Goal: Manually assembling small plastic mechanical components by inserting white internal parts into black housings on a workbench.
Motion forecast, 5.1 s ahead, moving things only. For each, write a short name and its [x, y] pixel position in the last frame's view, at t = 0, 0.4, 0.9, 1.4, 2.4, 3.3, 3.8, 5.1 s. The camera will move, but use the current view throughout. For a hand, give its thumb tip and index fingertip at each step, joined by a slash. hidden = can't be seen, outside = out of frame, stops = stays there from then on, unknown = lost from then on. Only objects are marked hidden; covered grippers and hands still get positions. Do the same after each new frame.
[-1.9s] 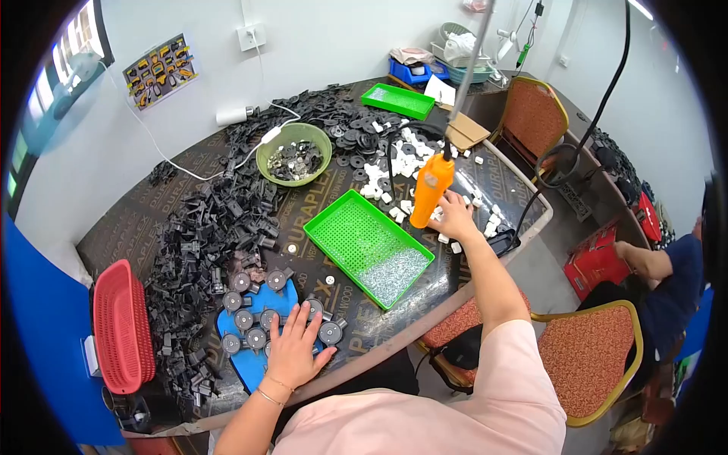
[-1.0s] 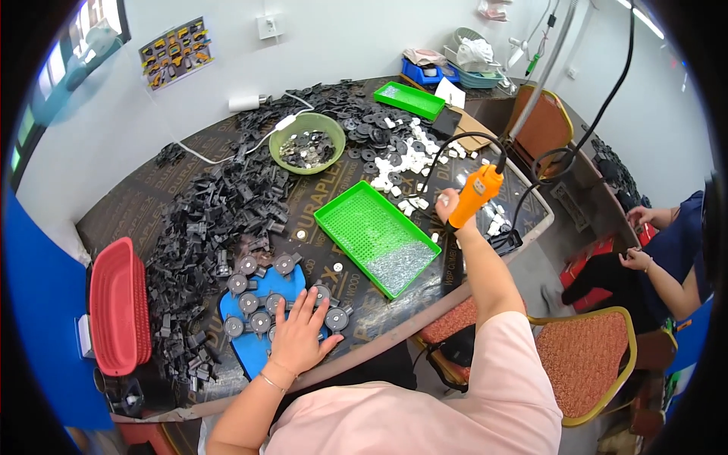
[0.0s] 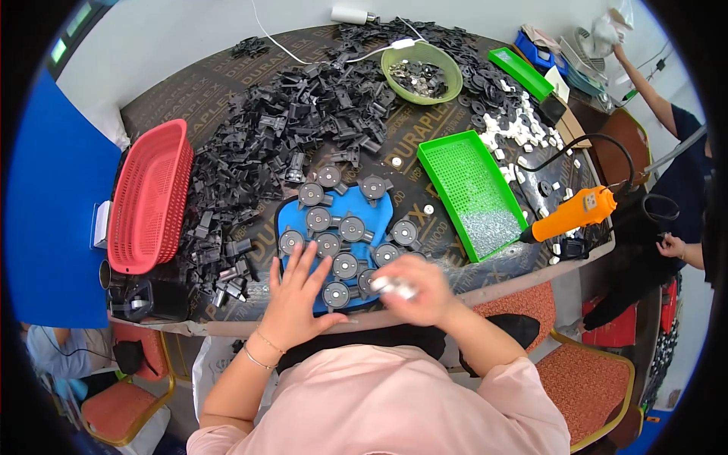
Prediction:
black round housing: [404, 232] [404, 232] [404, 232] [404, 232] [421, 219] [431, 228] [452, 234] hidden
handful of white plastic inserts: [395, 288] [437, 233] [421, 242] [426, 256] stops
left hand: [343, 321]/[329, 259] [411, 282]/[408, 238] [372, 292]/[383, 248] [344, 307]/[326, 260] [299, 297]/[288, 277] [301, 299]/[290, 280] [407, 270]/[419, 269] [347, 263]/[341, 244]
right hand: [386, 295]/[379, 277] [428, 231]/[433, 219] [405, 246]/[417, 222] [408, 243]/[405, 225] [419, 244]/[412, 200] [429, 243]/[425, 222] [446, 250]/[449, 225] [416, 261]/[411, 242]

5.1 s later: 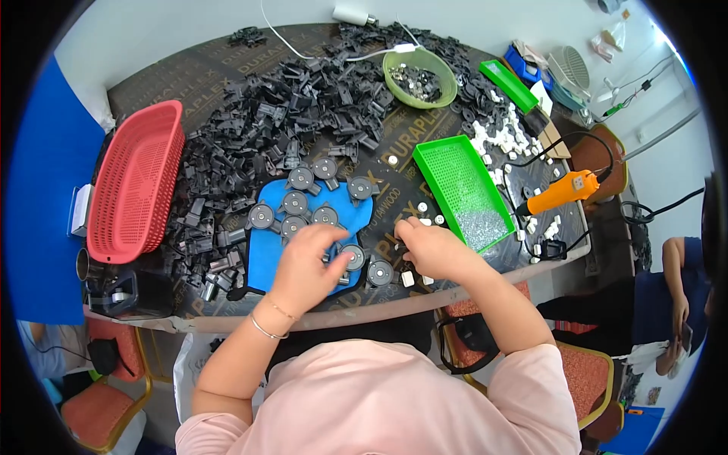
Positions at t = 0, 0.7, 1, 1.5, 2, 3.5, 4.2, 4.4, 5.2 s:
black round housing: hidden [150, 171] [142, 186] stops
black round housing: [380, 273] [380, 273] [380, 273] [444, 230] [451, 241] [390, 202] stops
black round housing: [353, 257] [353, 257] [353, 257] [353, 257] [353, 257] [361, 259] [353, 264] [374, 268] hidden
left hand: [348, 255]/[344, 236] [143, 175]/[140, 165] [223, 205]/[213, 183] [294, 266]/[290, 246] [399, 282]/[406, 269] [353, 272]/[365, 244] [359, 279]/[345, 251] [358, 261]/[362, 251] [292, 255]/[301, 247]
right hand: [409, 256]/[406, 238] [420, 243]/[427, 209] [387, 260]/[382, 239] [432, 237]/[453, 204] [447, 249]/[446, 234] [419, 286]/[428, 268] [383, 265]/[382, 248] [382, 284]/[383, 248] [397, 257]/[394, 246]

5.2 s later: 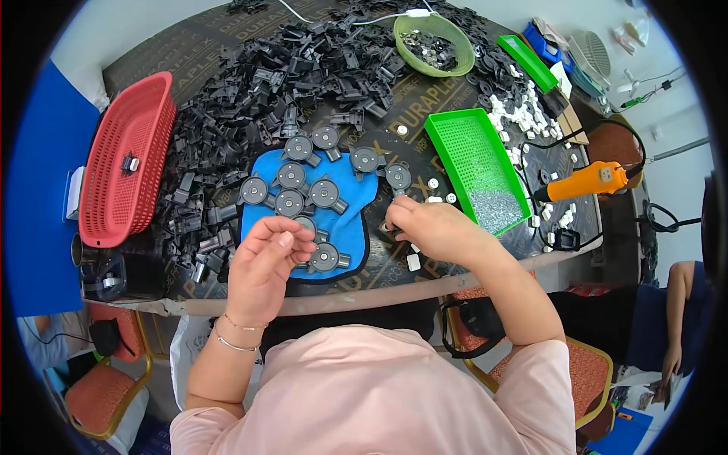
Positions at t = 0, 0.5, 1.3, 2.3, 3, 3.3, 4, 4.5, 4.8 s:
black round housing: [398, 176] [397, 170] [399, 157] stops
black round housing: [324, 257] [332, 255] [344, 261] [410, 244] [410, 207] [410, 192] [392, 195] stops
black round housing: [324, 193] [324, 193] [324, 193] [324, 193] [324, 193] [327, 194] [380, 236] [415, 233] [408, 234]
left hand: [284, 236]/[294, 227] [332, 278]/[336, 245] [356, 282]/[348, 247] [355, 244]/[364, 232] [316, 222]/[310, 194] [325, 213]/[321, 177] [366, 251]/[388, 220] [378, 251]/[404, 219] [327, 245]/[324, 211]
right hand: [403, 238]/[400, 226] [403, 223]/[391, 183] [411, 248]/[411, 234] [420, 247]/[406, 235] [410, 241]/[393, 231] [418, 224]/[411, 185] [395, 244]/[392, 234] [406, 244]/[404, 212] [409, 243]/[402, 218]

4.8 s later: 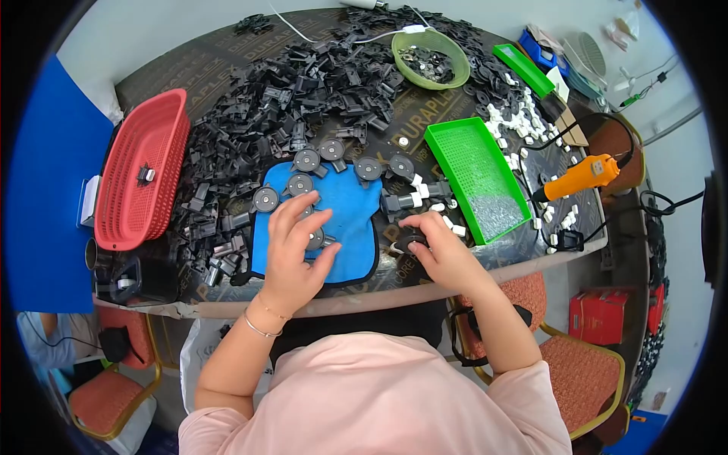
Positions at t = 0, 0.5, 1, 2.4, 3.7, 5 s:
black round housing: [411, 238] [412, 233] [412, 228] [421, 217] stops
black round housing: [314, 238] [314, 238] [319, 236] [442, 252] hidden [392, 223]
black round housing: [293, 263] [293, 263] [293, 263] [293, 263] [293, 268] [336, 263]
left hand: [334, 248]/[331, 215] [316, 250]/[309, 222] [321, 256]/[320, 221] [382, 296]/[381, 277] [311, 280]/[304, 257] [330, 279]/[346, 254]
right hand: [413, 246]/[404, 223] [408, 254]/[397, 235] [405, 230]/[402, 202] [433, 257]/[433, 236] [402, 269]/[404, 251] [387, 280]/[403, 262]

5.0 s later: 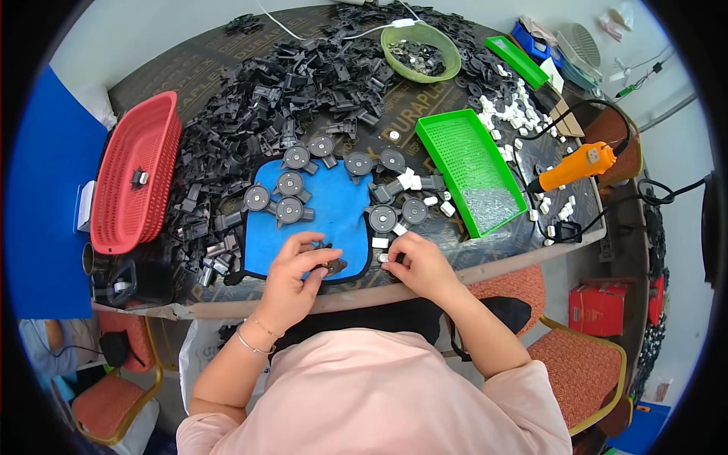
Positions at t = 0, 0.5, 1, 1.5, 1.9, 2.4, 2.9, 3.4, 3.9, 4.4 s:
black round housing: [391, 159] [391, 159] [391, 159] [391, 159] [391, 159] [391, 159] [391, 159] [391, 159] [262, 154] [141, 165]
black round housing: [326, 260] [405, 249] [396, 238] [387, 226] [380, 218] [380, 218] [349, 215] [313, 212] [120, 189] hidden
left hand: [322, 277]/[336, 251] [358, 268]/[349, 212] [328, 278]/[326, 262] [319, 277]/[316, 262] [311, 266]/[306, 250] [338, 266]/[334, 244] [394, 246]/[403, 199] [331, 235]/[305, 188] [130, 180]/[106, 181] [228, 277]/[204, 251]
right hand: [380, 276]/[396, 258] [397, 268]/[392, 236] [398, 273]/[391, 257] [395, 270]/[386, 254] [425, 186]/[425, 160] [445, 199]/[435, 168] [437, 223]/[446, 207] [417, 241]/[422, 214] [410, 207]/[395, 188] [150, 149]/[154, 132]

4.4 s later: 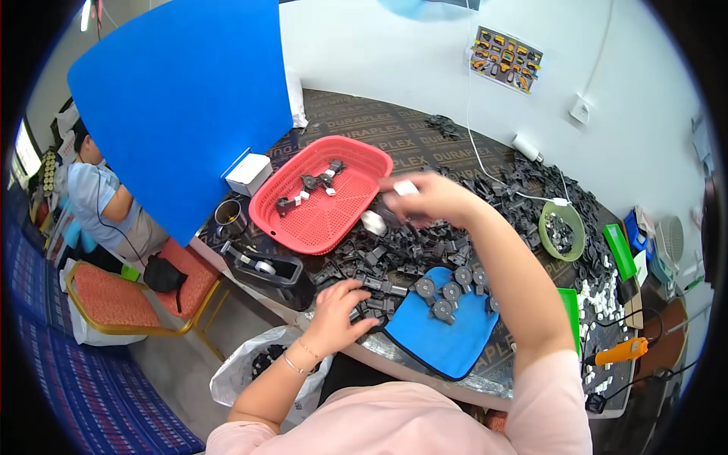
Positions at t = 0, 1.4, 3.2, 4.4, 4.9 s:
black round housing: [495, 304] [481, 341] [470, 356] stops
left hand: [374, 323]/[368, 295] [444, 406]/[460, 380] [415, 366]/[426, 356] [405, 360]/[412, 351] [406, 360]/[413, 351]
right hand: [395, 205]/[390, 188] [473, 348]/[485, 329] unknown

